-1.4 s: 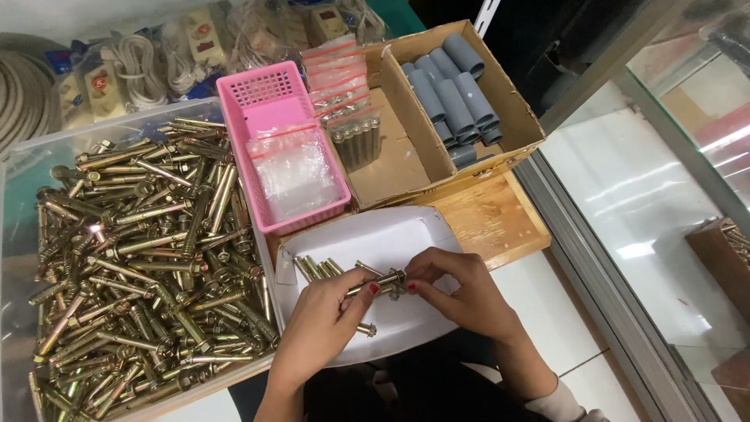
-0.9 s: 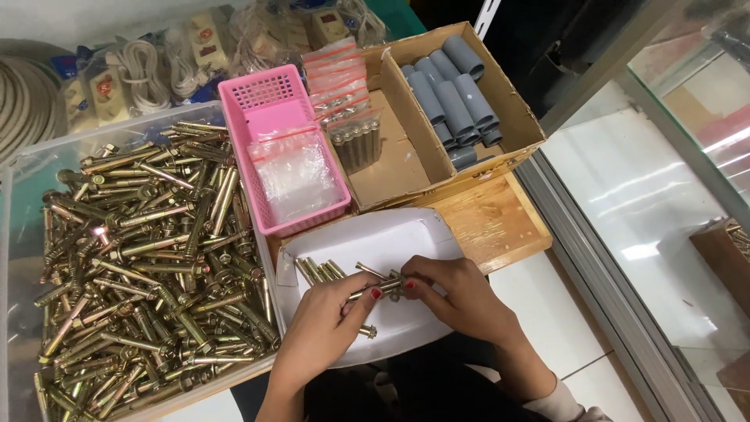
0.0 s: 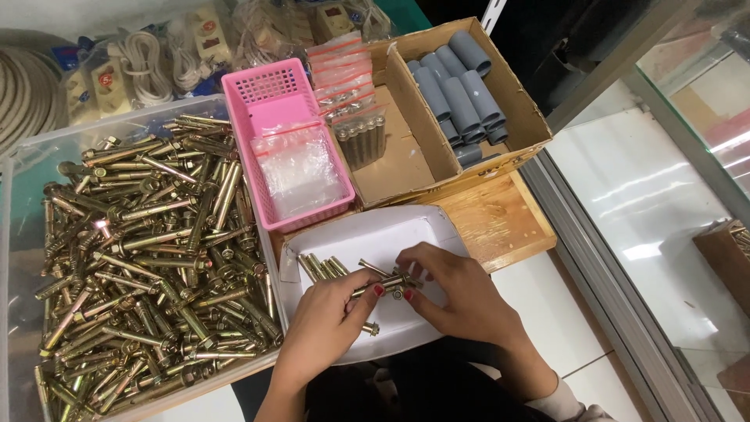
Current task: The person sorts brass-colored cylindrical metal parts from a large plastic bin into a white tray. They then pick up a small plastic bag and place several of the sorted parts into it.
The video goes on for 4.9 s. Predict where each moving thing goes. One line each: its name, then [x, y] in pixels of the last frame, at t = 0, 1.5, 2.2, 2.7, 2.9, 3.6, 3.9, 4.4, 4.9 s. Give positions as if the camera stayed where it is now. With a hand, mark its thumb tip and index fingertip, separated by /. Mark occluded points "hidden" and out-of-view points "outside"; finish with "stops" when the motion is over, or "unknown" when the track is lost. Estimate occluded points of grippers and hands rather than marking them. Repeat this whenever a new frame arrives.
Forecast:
small brass hex nut: [407, 279] [410, 280] [380, 265] stops
left hand: [376, 289]/[383, 296] [375, 291]/[384, 292] [375, 292]/[383, 290] [377, 293]/[382, 295] [377, 294]/[380, 294] [375, 292]/[377, 293] [373, 294]/[377, 290] [374, 293]/[383, 267] [378, 303]/[405, 282]
right hand: [407, 292]/[402, 268] [411, 288]/[405, 258] [402, 297]/[390, 266] [400, 294]/[390, 279] [407, 281]/[397, 275] [418, 279]/[393, 251] [411, 280]/[396, 253] [401, 287]/[395, 277] [405, 286]/[397, 275]

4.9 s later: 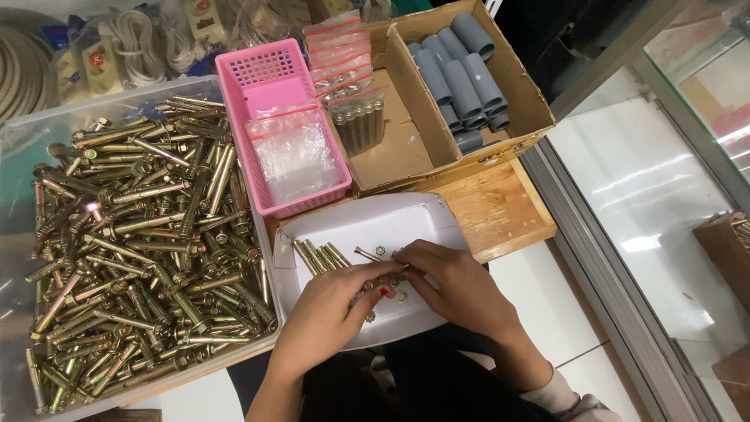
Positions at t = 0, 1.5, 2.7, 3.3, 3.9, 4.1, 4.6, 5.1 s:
brass sleeve anchor bolt: [382, 278] [386, 271] [370, 259] hidden hidden hidden hidden hidden
left hand: [376, 288]/[404, 268] [378, 284]/[388, 270] [366, 277]/[377, 253] [360, 281]/[369, 265] [386, 298]/[372, 281] [389, 294]/[377, 276] [378, 292]/[386, 295] [373, 297]/[382, 301]
right hand: [404, 272]/[396, 261] [409, 275]/[400, 268] [403, 284]/[389, 254] [403, 275]/[399, 259] [406, 275]/[397, 258] [407, 275]/[396, 256] [407, 287]/[400, 287] [401, 284]/[391, 280]

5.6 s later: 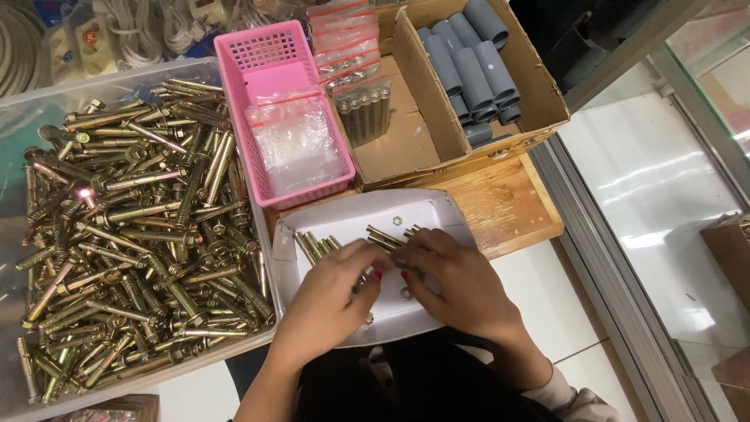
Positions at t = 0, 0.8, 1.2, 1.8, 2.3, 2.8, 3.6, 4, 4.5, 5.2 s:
left hand: [374, 278]/[392, 273] [349, 258]/[366, 265] [234, 291]/[247, 271] [103, 336]/[124, 309] [124, 339]/[118, 291] [141, 316]/[133, 308] [132, 326]/[149, 317] [139, 324]/[138, 301] [92, 262]/[74, 240] [80, 223]/[43, 201]
right hand: [409, 273]/[397, 259] [424, 264]/[402, 254] [381, 286]/[362, 283] [205, 278]/[158, 273] [204, 283]/[176, 293] [190, 314]/[183, 297] [194, 289]/[171, 279] [197, 275]/[181, 276] [177, 271]/[148, 287] [174, 272]/[144, 280]

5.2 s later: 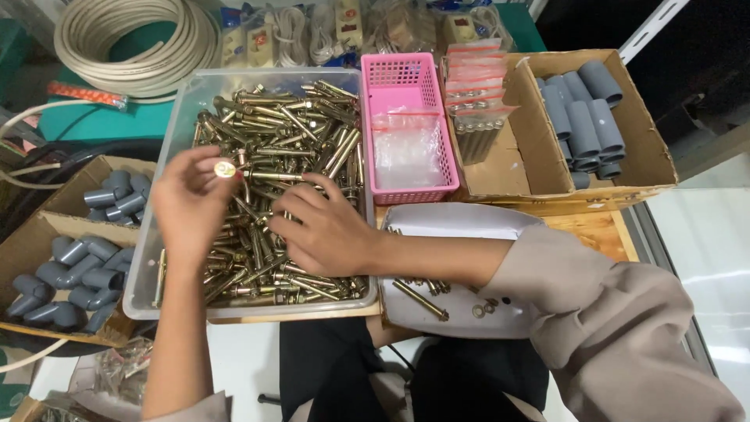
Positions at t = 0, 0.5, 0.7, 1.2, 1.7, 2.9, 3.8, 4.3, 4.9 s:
brass sleeve anchor bolt: [224, 171] [366, 249] [448, 294] [486, 280] [473, 279] stops
left hand: [238, 174]/[220, 151] [339, 256]/[337, 203] [472, 293]/[467, 267] [501, 290]/[506, 279] [486, 286]/[491, 276] [481, 285]/[484, 279] [477, 287]/[480, 279] stops
right hand: [297, 230]/[274, 230] [348, 275]/[370, 255] [464, 301]/[487, 289] [513, 282]/[512, 281] [509, 278]/[500, 281] [496, 288]/[488, 279] [503, 281]/[491, 278] [495, 289]/[491, 277] [493, 293]/[493, 283]

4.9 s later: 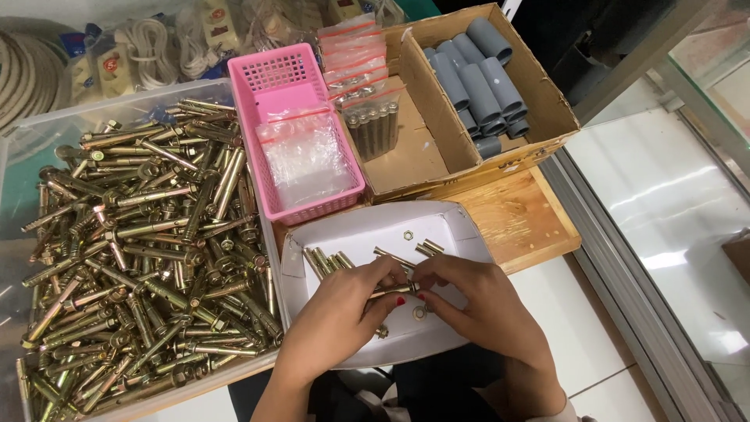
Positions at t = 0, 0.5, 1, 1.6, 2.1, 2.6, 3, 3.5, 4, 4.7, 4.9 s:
brass sleeve anchor bolt: [394, 290] [395, 291] [403, 295] [402, 292] [401, 293] [405, 295] [404, 287] [397, 289] [425, 248] [403, 288] [395, 284]
left hand: [398, 298]/[400, 286] [397, 301]/[401, 287] [395, 295]/[399, 307] [396, 289]/[392, 303] [396, 291]/[396, 300] [398, 294]/[396, 301] [390, 291]/[395, 283] [390, 303]/[395, 286] [377, 269]/[382, 252] [405, 292]/[405, 286] [389, 279]/[397, 277]
right hand: [421, 295]/[418, 284] [419, 297]/[418, 286] [425, 298]/[428, 298] [424, 294]/[417, 289] [414, 301]/[414, 291] [411, 306]/[409, 288] [421, 292]/[416, 283] [418, 301]/[407, 259] [462, 258]/[456, 265] [413, 303]/[413, 297] [416, 294]/[413, 286]

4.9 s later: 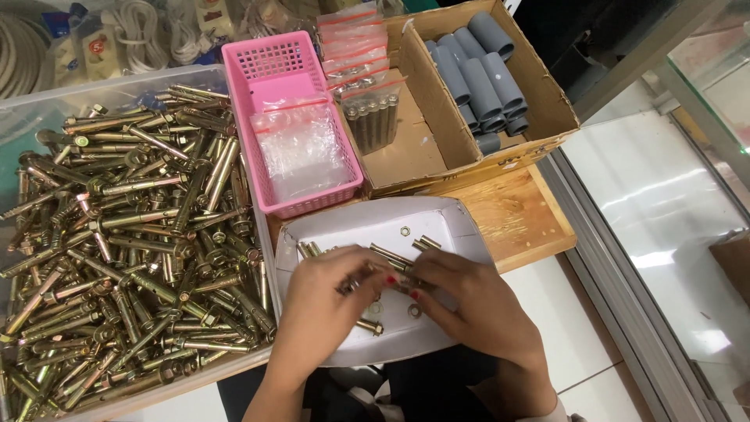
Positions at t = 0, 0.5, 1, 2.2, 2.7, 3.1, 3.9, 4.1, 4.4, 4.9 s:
left hand: [388, 277]/[396, 275] [387, 275]/[381, 288] [392, 290]/[403, 267] [145, 344]/[153, 299] [139, 347]/[166, 319] [138, 349]/[158, 323] [86, 347]/[89, 338] [39, 362]/[37, 365] [18, 395]/[42, 388] [3, 409]/[34, 397]
right hand: [415, 292]/[411, 284] [427, 281]/[410, 252] [418, 286]/[406, 258] [196, 318]/[173, 322] [213, 288]/[221, 286] [191, 269]/[174, 267] [176, 282]/[156, 272] [147, 345]/[151, 339] [177, 303]/[150, 321] [145, 319]/[126, 312]

